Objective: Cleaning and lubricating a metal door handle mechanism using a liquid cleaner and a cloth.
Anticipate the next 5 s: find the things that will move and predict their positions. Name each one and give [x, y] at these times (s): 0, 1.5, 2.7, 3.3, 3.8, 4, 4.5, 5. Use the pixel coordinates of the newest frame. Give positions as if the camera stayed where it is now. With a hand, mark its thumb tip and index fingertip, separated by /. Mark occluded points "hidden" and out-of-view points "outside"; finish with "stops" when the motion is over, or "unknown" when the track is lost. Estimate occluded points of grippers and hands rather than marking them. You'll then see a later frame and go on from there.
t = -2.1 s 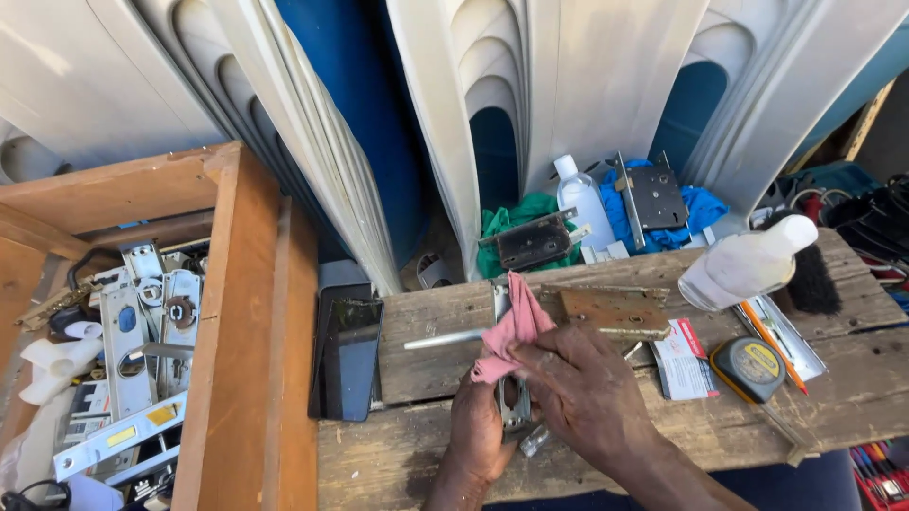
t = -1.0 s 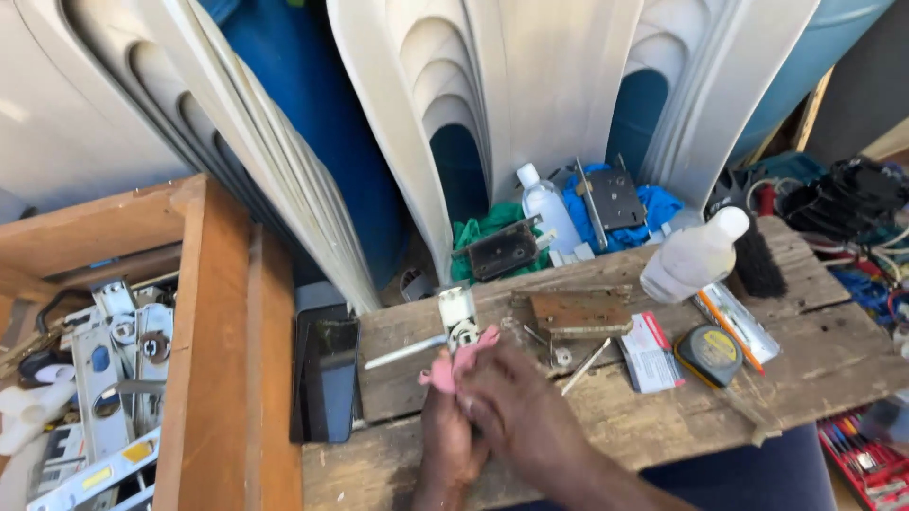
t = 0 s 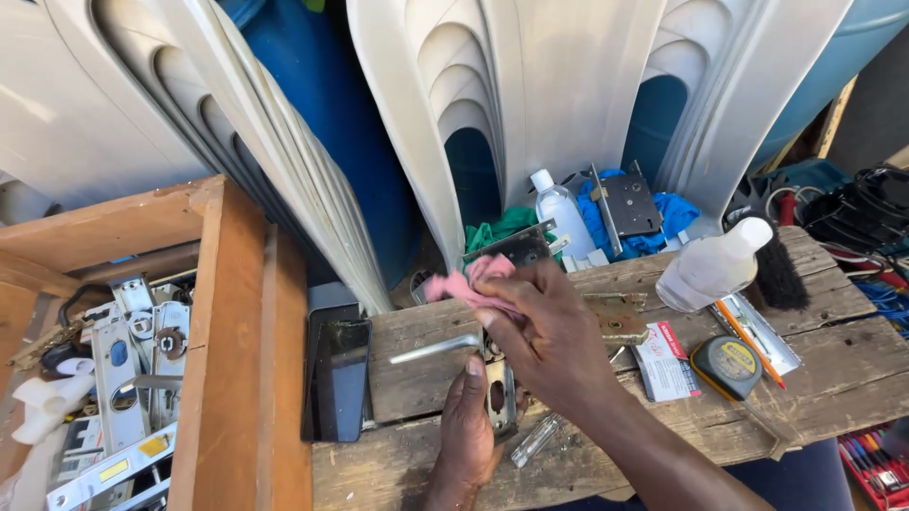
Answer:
silver lever door handle with backplate: [494, 368] [499, 362] [475, 351] [481, 374] [469, 338] [463, 316] [466, 352] [458, 339]
pink cleaning cloth: [474, 284] [506, 284] [480, 399] [473, 320] [480, 359] [457, 352] [474, 336] [468, 381]
left hand: [475, 359]/[514, 354] [471, 358]/[519, 370] [449, 355]/[496, 333] [463, 355]/[494, 339] [451, 357]/[484, 362] [451, 350]/[480, 368] [446, 352]/[475, 339] [443, 354]/[490, 329]
right hand: [482, 322]/[476, 296] [521, 289]/[518, 282] [498, 414]/[491, 419] [480, 364]/[472, 333] [496, 371]/[490, 337] [472, 380]/[457, 350] [486, 366]/[481, 347] [478, 407]/[481, 407]

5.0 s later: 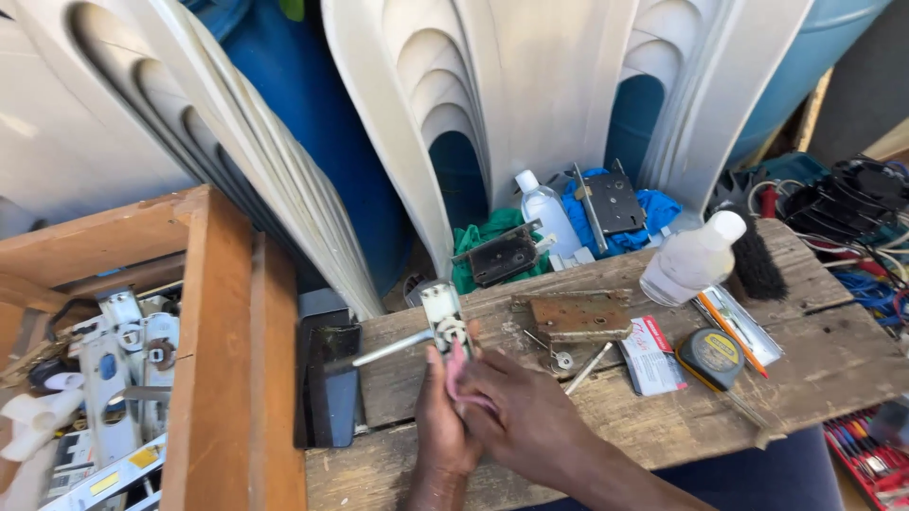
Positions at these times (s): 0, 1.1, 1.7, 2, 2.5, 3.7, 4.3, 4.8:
silver lever door handle with backplate: [450, 339] [468, 354] [465, 355] [472, 345] [455, 352] [425, 350] [455, 357] [487, 385]
pink cleaning cloth: [460, 380] [526, 343] [526, 368] [486, 384] [487, 405] [507, 397] [508, 445] [484, 299]
left hand: [436, 354]/[482, 329] [443, 354]/[484, 330] [439, 354]/[493, 333] [446, 353]/[492, 331] [426, 356]/[475, 327] [394, 361]/[452, 330] [432, 363]/[493, 345] [475, 382]/[507, 406]
right hand: [470, 405]/[473, 405] [546, 379]/[544, 367] [534, 401]/[526, 377] [493, 411]/[488, 387] [491, 434]/[491, 426] [510, 418]/[513, 414] [499, 414]/[494, 446] [496, 319]/[502, 323]

